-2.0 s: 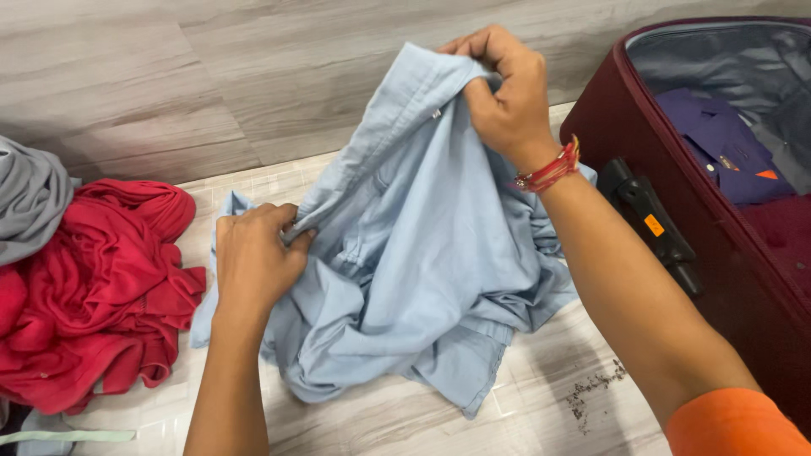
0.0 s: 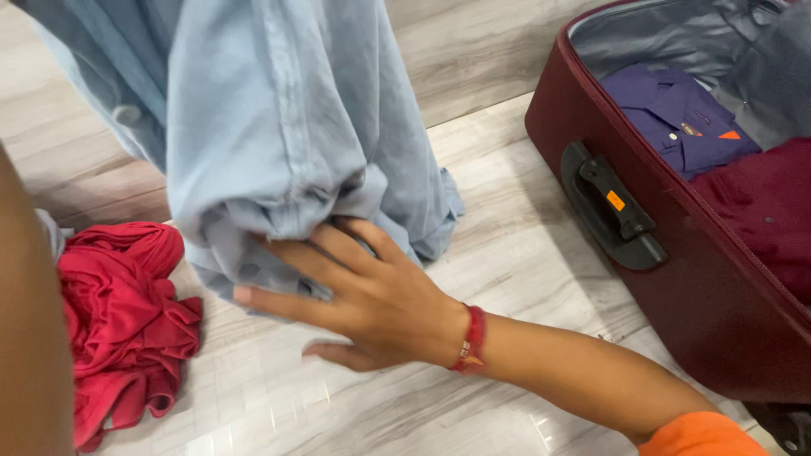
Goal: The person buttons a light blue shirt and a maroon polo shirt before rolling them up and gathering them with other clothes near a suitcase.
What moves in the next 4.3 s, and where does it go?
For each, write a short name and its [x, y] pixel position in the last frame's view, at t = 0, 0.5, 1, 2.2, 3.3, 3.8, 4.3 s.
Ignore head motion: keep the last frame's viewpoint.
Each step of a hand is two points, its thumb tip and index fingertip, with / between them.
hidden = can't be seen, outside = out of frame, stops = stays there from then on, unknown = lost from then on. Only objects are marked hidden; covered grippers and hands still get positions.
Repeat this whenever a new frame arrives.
light blue button-up shirt: [279, 139] [355, 211] [398, 250] [393, 283] [405, 287] [410, 280] [403, 280]
right hand: [324, 318]/[279, 284] [472, 136]/[503, 96] [445, 276]/[446, 254] [443, 399]/[420, 374] [424, 422]/[416, 367] [530, 384]/[525, 282] [500, 333]/[502, 273]

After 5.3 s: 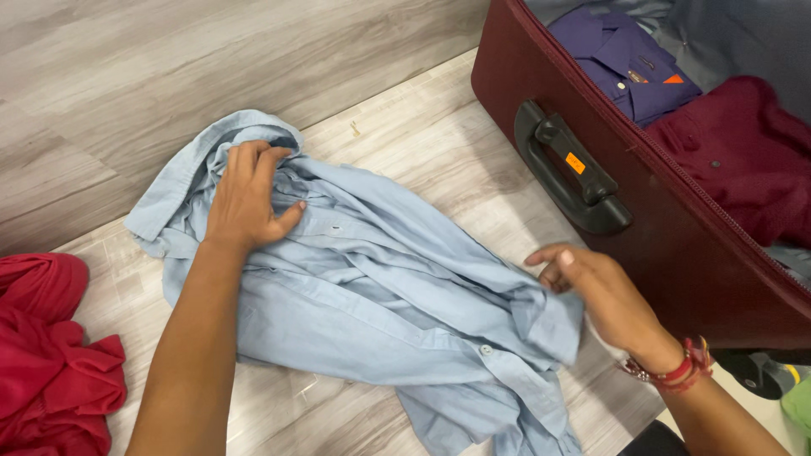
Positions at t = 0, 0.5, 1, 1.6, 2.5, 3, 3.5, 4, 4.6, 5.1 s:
light blue button-up shirt: [367, 279] [353, 277] [330, 274] [400, 301] [425, 312] [375, 292] [363, 250] [357, 264] [329, 282] [310, 313]
left hand: [303, 204]/[289, 154] [298, 206]/[279, 170] [261, 290]/[227, 256] [393, 404]/[359, 383] [412, 312]/[401, 306] [340, 191]/[285, 141] [254, 265]/[269, 233] [297, 308]/[298, 274] [304, 338]/[308, 317] [288, 316]/[237, 239]
right hand: [560, 269]/[539, 262] [536, 357]/[495, 273] [477, 200]/[480, 168] [417, 128]/[420, 123] [329, 217]/[302, 138] [373, 392]/[386, 257] [458, 236]/[442, 186] [431, 166]/[460, 163] [305, 259]/[287, 183] [311, 262]/[272, 265]

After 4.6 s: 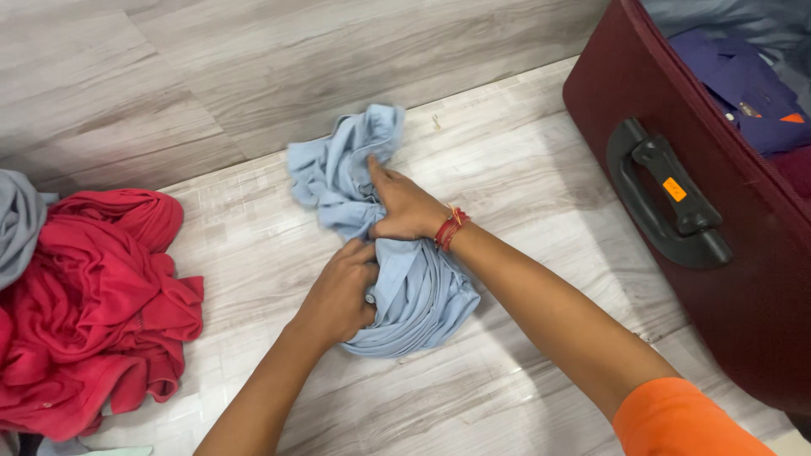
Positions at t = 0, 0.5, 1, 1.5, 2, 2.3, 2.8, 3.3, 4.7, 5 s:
light blue button-up shirt: [393, 260] [374, 285] [356, 269] [23, 320] outside outside outside outside hidden hidden
maroon polo shirt: [796, 171] [796, 171] [796, 171] hidden hidden hidden hidden hidden [475, 130] [474, 122]
left hand: [365, 307]/[372, 288] [355, 283]/[328, 202] [361, 277]/[327, 223] [64, 324]/outside outside outside outside outside [399, 116]/[394, 83] [430, 204]/[417, 121]
right hand: [372, 235]/[366, 161] [377, 238]/[342, 236] [402, 326]/[389, 199] [174, 369]/[112, 267] outside [2, 398]/outside outside outside [480, 165]/[460, 79] [501, 144]/[500, 130]

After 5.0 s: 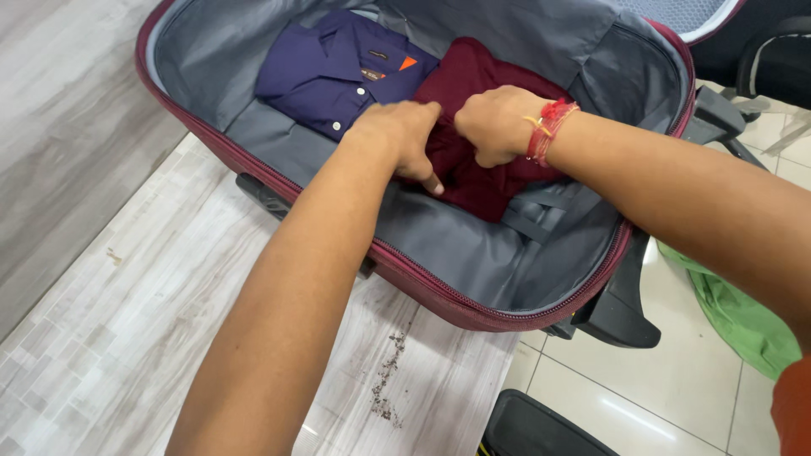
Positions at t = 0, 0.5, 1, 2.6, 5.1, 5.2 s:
maroon polo shirt: [475, 139] [451, 98] [384, 133] [422, 194] [400, 198] [392, 210]
left hand: [433, 194]/[426, 128] [374, 7]/outside outside [285, 84]/[311, 103] [189, 96]/[239, 44] [196, 61]/[240, 27]
right hand: [494, 152]/[495, 142] [484, 47]/[482, 31] [426, 29]/[426, 21] [521, 79]/[509, 94] unknown

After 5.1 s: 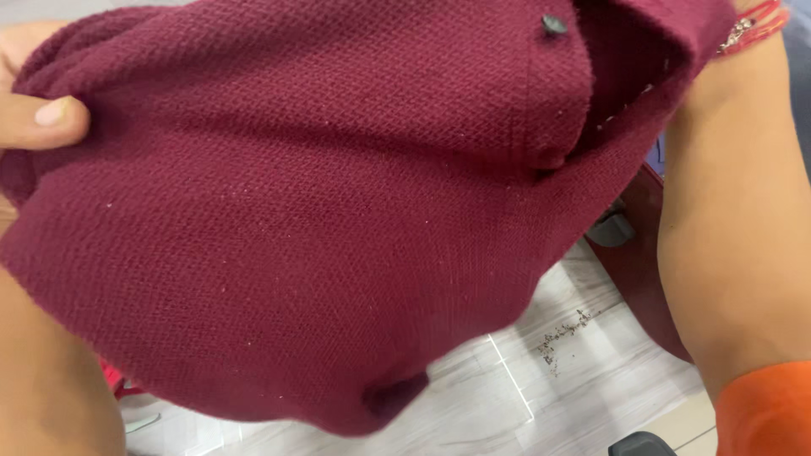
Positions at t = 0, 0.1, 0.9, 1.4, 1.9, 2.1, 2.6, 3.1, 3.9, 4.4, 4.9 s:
maroon polo shirt: [342, 203] [338, 215] [367, 291] [366, 290] [351, 275] [357, 269] [359, 284] [385, 359] [392, 353] [388, 330] [391, 319]
left hand: [102, 114]/[159, 60] [109, 78]/[161, 43] [296, 288]/[240, 291] [267, 276]/[284, 275] [188, 282]/[213, 266] [184, 281]/[216, 260] [191, 336]/[226, 270] [197, 365]/[208, 362] [342, 250]/[324, 230] [345, 220]/[329, 207] [361, 224]/[357, 208]

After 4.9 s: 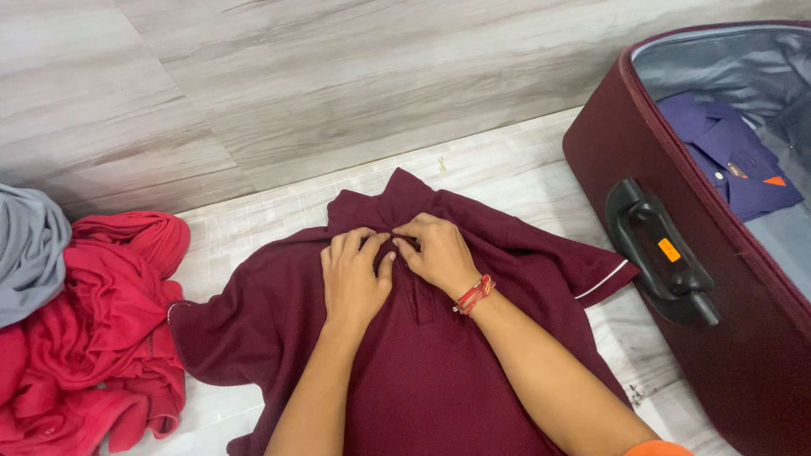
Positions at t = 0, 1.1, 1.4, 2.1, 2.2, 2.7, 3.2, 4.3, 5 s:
maroon polo shirt: [418, 367] [421, 369] [418, 367] [418, 359] [418, 359] [419, 359] [404, 374] [365, 321] [368, 309]
left hand: [390, 255]/[385, 236] [395, 253]/[391, 237] [395, 254]/[382, 240] [356, 235]/[347, 233] [358, 236]/[349, 234] [341, 229]/[332, 228] [238, 288]/[250, 269] [248, 352]/[193, 387] [186, 424]/[214, 369]
right hand: [401, 238]/[398, 227] [401, 228]/[406, 229] [394, 237]/[392, 242] [427, 203]/[428, 204] [424, 203]/[425, 204] [456, 203]/[468, 179] [526, 196]/[516, 191] [519, 304]/[558, 303] [567, 310]/[545, 292]

